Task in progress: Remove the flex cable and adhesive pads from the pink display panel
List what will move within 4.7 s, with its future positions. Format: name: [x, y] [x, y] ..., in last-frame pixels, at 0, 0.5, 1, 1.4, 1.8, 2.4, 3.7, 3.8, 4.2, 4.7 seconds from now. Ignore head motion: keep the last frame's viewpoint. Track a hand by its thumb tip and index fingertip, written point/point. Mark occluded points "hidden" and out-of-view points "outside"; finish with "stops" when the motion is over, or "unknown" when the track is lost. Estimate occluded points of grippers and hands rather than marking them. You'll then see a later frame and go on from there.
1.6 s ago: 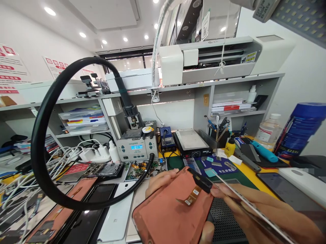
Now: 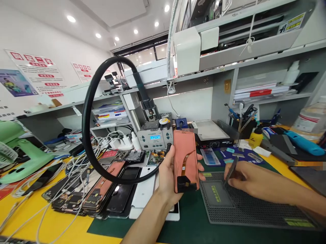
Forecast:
pink display panel with flex cable: [185, 161] [184, 159] [200, 169] [206, 169] [211, 169] [204, 166] [204, 167] [203, 167] [200, 162] [201, 161]
perforated metal tweezers: hidden [230, 172] [221, 167] stops
left hand: [173, 145]/[201, 156] [180, 151]/[193, 150] [204, 167]/[203, 152] [209, 173]/[207, 154] [215, 178]/[210, 156] [208, 173]/[208, 158] [217, 192]/[210, 153] [217, 192]/[210, 153] [217, 187]/[208, 154] [218, 186]/[205, 153]

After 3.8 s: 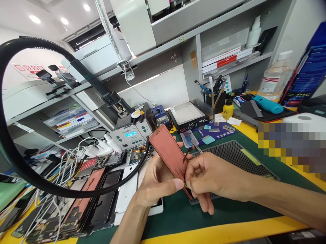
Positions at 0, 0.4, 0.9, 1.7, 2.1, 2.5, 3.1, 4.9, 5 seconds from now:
pink display panel with flex cable: [171, 158] [168, 154] [169, 151] [166, 153] [169, 154] [168, 162] [165, 170] stops
left hand: [183, 183]/[177, 141] [182, 178]/[175, 142] [185, 175]/[173, 141] [183, 175]/[170, 136] [185, 180]/[175, 141] [169, 178]/[177, 145] [161, 209]/[177, 162] [166, 220]/[180, 162] [167, 221]/[180, 160]
right hand: [195, 193]/[193, 193] [188, 185]/[190, 186] [188, 179]/[190, 180] [193, 181]/[193, 183] [183, 176]/[184, 166] [185, 180]/[189, 177] [191, 221]/[188, 217] [186, 229]/[186, 231] [186, 228]/[185, 229]

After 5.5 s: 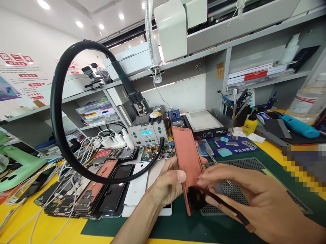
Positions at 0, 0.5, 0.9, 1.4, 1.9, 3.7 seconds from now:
pink display panel with flex cable: [189, 166] [197, 162] [193, 163] [191, 166] [189, 165] [174, 173]
left hand: [186, 176]/[202, 160] [202, 186]/[208, 155] [205, 199]/[209, 155] [201, 216]/[210, 157] [202, 220]/[206, 158] [205, 218]/[201, 162]
right hand: [207, 195]/[202, 183] [212, 180]/[205, 184] [220, 188]/[211, 190] [223, 202]/[210, 198] [226, 197]/[211, 201] [231, 212]/[214, 198]

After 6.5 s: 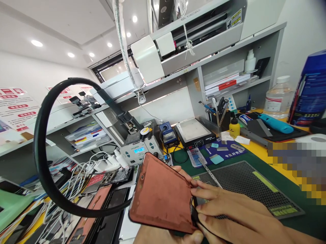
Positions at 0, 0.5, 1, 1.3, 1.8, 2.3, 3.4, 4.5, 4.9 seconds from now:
pink display panel with flex cable: [164, 195] [163, 195] [167, 182] [180, 186] stops
right hand: [208, 214]/[204, 225] [209, 218]/[200, 223] [199, 199]/[199, 217] [191, 214]/[204, 239] [192, 221]/outside [192, 224]/outside [191, 226]/outside [193, 227]/[208, 242] [193, 230]/[210, 243]

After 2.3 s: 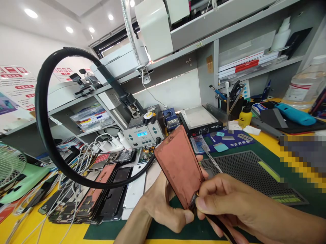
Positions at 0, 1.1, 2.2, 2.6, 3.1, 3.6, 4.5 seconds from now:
pink display panel with flex cable: [181, 168] [179, 169] [180, 169] [180, 169] [179, 163] [169, 151] [166, 154]
perforated metal tweezers: [212, 160] [212, 160] [212, 160] [212, 160] [212, 160] [215, 163] [234, 160]
left hand: [190, 225]/[200, 157] [194, 231]/[212, 180] [191, 229]/[207, 163] [193, 228]/[205, 160] [185, 219]/[195, 158] [151, 166]/[183, 163] [148, 189]/[182, 162]
right hand: [192, 203]/[199, 222] [192, 205]/[202, 222] [193, 206]/[207, 219] [193, 209]/[209, 221] [192, 187]/[201, 212] [212, 157]/[228, 165] [195, 181]/[203, 177]

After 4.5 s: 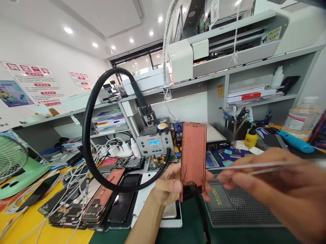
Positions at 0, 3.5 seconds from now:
pink display panel with flex cable: [194, 161] [215, 185]
perforated metal tweezers: [257, 167] [244, 181]
left hand: [183, 187]/[206, 170] [188, 171]/[211, 172]
right hand: [227, 181]/[233, 179] [217, 181]/[220, 183]

